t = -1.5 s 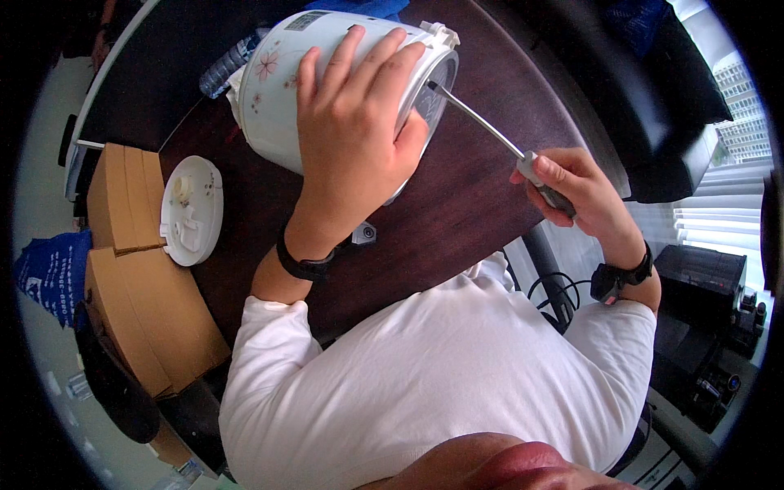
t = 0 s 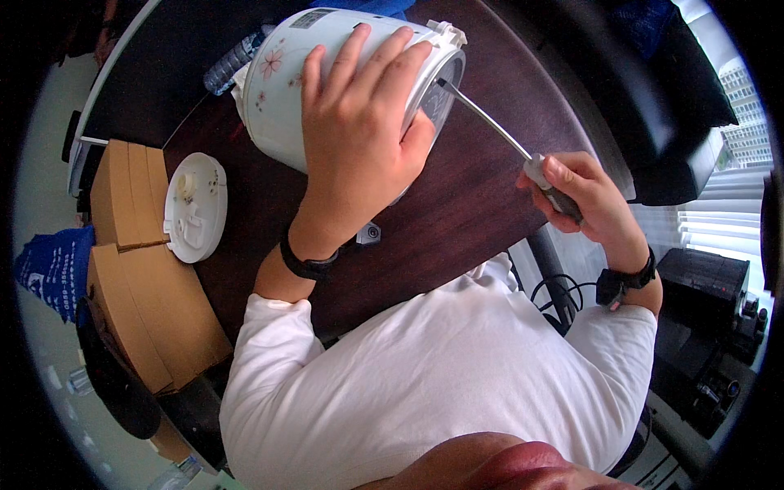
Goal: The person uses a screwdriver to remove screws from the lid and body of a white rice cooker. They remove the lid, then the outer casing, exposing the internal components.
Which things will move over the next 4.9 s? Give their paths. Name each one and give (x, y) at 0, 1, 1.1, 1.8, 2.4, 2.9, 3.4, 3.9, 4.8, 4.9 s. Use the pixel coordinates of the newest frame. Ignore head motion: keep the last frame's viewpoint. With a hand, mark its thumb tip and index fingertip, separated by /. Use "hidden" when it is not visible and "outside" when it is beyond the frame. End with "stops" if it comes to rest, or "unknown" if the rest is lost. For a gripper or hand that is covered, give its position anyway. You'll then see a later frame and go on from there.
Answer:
gray-handled screwdriver: (529, 159) (552, 96) (556, 98) (522, 158) (546, 110) (551, 92) (537, 132) (539, 131) (531, 136) (531, 143)
right hand: (546, 159)/(520, 189) (550, 116)/(557, 80) (546, 119)/(554, 83) (544, 150)/(519, 197) (552, 140)/(556, 111) (554, 111)/(555, 77) (550, 146)/(534, 138) (557, 139)/(538, 138) (548, 140)/(522, 148) (548, 145)/(519, 153)

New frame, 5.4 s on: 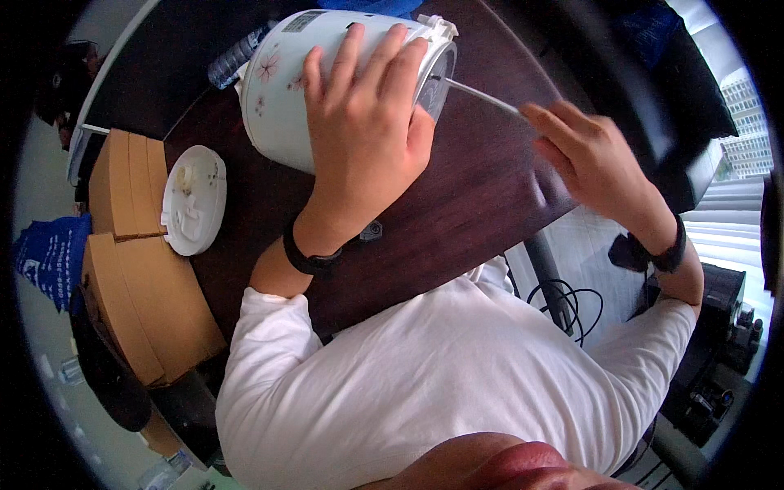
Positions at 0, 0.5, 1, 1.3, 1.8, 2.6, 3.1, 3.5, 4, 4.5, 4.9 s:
gray-handled screwdriver: (517, 113) (533, 112) (523, 144) (523, 148) (525, 148) (531, 105) (554, 101) (544, 147) (527, 157) (526, 158) (512, 131)
left hand: (403, 101)/(423, 43) (405, 101)/(419, 42) (408, 101)/(417, 45) (404, 100)/(417, 41) (404, 100)/(417, 45) (430, 107)/(434, 46) (443, 107)/(437, 44) (447, 107)/(438, 40) (414, 105)/(424, 43) unknown
right hand: (533, 143)/(516, 110) (539, 144)/(527, 112) (537, 146)/(502, 147) (537, 150)/(500, 151) (539, 149)/(502, 152) (549, 136)/(540, 111) (553, 119)/(546, 101) (550, 140)/(529, 149) (534, 151)/(503, 164) (536, 149)/(503, 164) (521, 163)/(512, 131)

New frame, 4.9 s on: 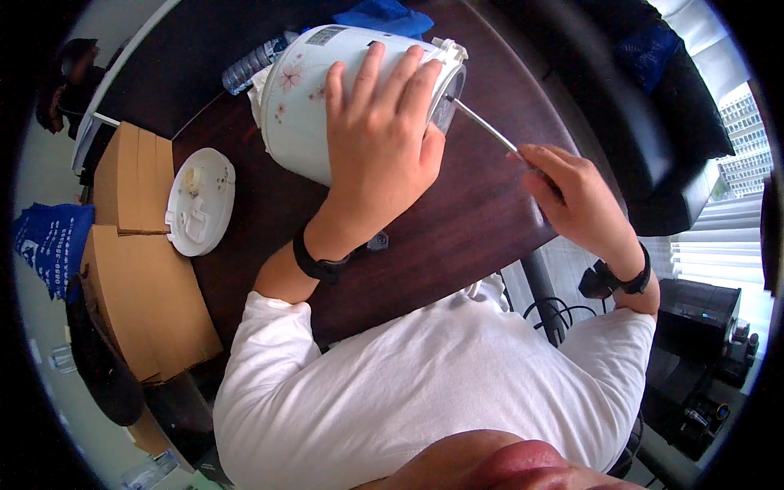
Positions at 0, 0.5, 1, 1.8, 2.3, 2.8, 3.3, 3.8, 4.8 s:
white floral rice cooker: (345, 105) (344, 105) (342, 106) (341, 106) (341, 105) (343, 108) (343, 108) (345, 110) (296, 125)
gray-handled screwdriver: (512, 148) (521, 128) (518, 160) (525, 145) (541, 124) (510, 161) (486, 151) (495, 141) (449, 145)
round metal inner lid plate: (449, 107) (448, 106) (449, 105) (448, 105) (448, 104) (444, 106) (446, 103) (357, 100) (275, 95)
white plastic hinged lid ring: (442, 87) (441, 87) (440, 87) (440, 86) (441, 85) (436, 92) (436, 90) (355, 121) (284, 122)
right hand: (519, 179)/(512, 148) (527, 152)/(529, 122) (516, 176)/(504, 161) (527, 170)/(524, 146) (533, 146)/(536, 119) (485, 171)/(494, 163) (463, 148)/(460, 152) (469, 138)/(467, 141) (450, 151)/(460, 144)

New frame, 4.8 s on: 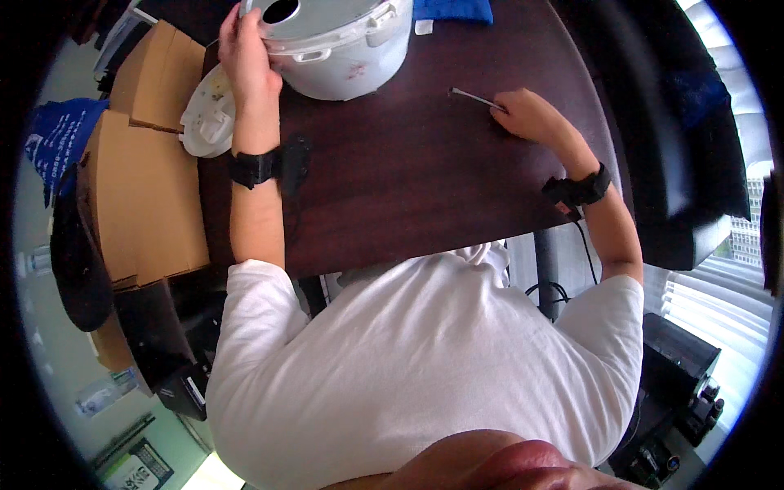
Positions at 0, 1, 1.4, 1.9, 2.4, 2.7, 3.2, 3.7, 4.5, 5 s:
gray-handled screwdriver: (488, 103) (443, 107) (471, 91) (476, 86) (471, 90) (462, 77) (468, 76) (523, 61) (550, 67) (539, 66)
round metal inner lid plate: (328, 12) outside outside outside outside outside (215, 0) outside (467, 92) (461, 101)
white plastic hinged lid ring: (333, 34) (319, 9) (319, 9) (319, 9) (319, 9) (319, 9) (319, 9) (319, 9) (319, 9) outside
small metal screw: hidden (430, 106) (222, 90) (205, 87) hidden hidden hidden hidden hidden hidden
left hand: (253, 10)/(241, 4) (411, 116)/(415, 111) (218, 92)/(223, 86) (205, 78)/(205, 78) (319, 44)/(316, 27) (305, 12)/(298, 4) (140, 4)/outside (338, 13)/outside (449, 142)/(457, 113) (360, 34)/(336, 28)
right hand: (487, 108)/(498, 106) (421, 105)/(425, 131) (455, 79)/(455, 101) (458, 75)/(460, 97) (454, 86)/(460, 91) (456, 88)/(465, 86) (463, 84)/(472, 86) (516, 62)/(518, 76) (543, 57)/(542, 69) (535, 59)/(535, 68)

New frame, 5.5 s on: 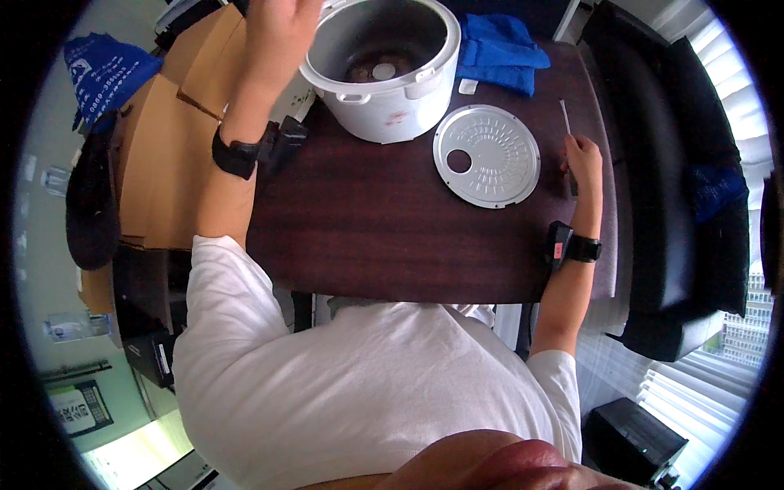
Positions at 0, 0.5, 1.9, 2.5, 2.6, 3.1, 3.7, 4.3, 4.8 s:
white floral rice cooker: (383, 73) (383, 73) (406, 86) (419, 76) (415, 77) (401, 99) (419, 110) (417, 121) (418, 119)
gray-handled screwdriver: (570, 142) (570, 141) (535, 92) (530, 116) (537, 114) (556, 146) (453, 164) (441, 168) (441, 163)
white plastic hinged lid ring: (333, 6) (285, 3) (363, 41) (387, 56) (391, 55) (354, 88) (380, 90) (392, 99) (379, 101)
left hand: outside outside outside (363, 61)/(376, 58) (368, 60)/(379, 58) (350, 104)/(366, 89) (355, 118)/(371, 92) (351, 124)/(369, 96) (355, 118)/(372, 96)
right hand: (566, 135)/(564, 140) (565, 133)/(565, 142) (518, 76)/(515, 71) (509, 70)/(511, 56) (521, 77)/(524, 61) (548, 160)/(541, 131) (466, 176)/(441, 160) (453, 184)/(435, 161) (457, 183)/(438, 160)

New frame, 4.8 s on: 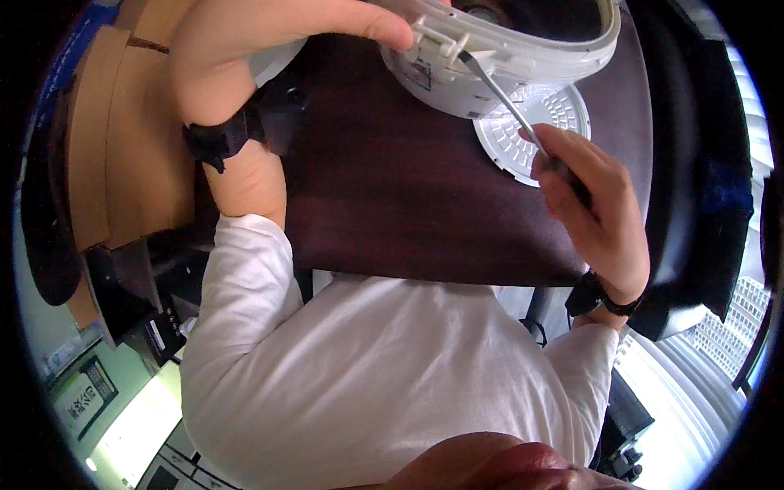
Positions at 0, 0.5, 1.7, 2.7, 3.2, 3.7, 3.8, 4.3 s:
white floral rice cooker: (496, 59) (518, 70) (506, 72) (529, 61) (512, 35) stops
gray-handled screwdriver: (533, 138) (624, 82) (668, 71) (705, 106) (735, 115) (722, 80) (722, 79) (687, 40)
white plastic hinged lid ring: (514, 34) (566, 53) (577, 43) (698, 53) hidden hidden hidden (701, 77)
left hand: (413, 45)/(444, 11) (521, 70)/(534, 42) (492, 77)/(508, 47) (591, 20)/outside (619, 218)/(727, 147) (596, 202)/(694, 172) (608, 206)/(697, 154) (597, 196)/(669, 105)
right hand: (552, 174)/(529, 132) (592, 110)/(609, 61) (600, 61)/(632, 41) (654, 70)/(692, 79) (690, 99)/(706, 80) (685, 64)/(689, 39) (684, 63)/(688, 37) (667, 46)/(666, 23)

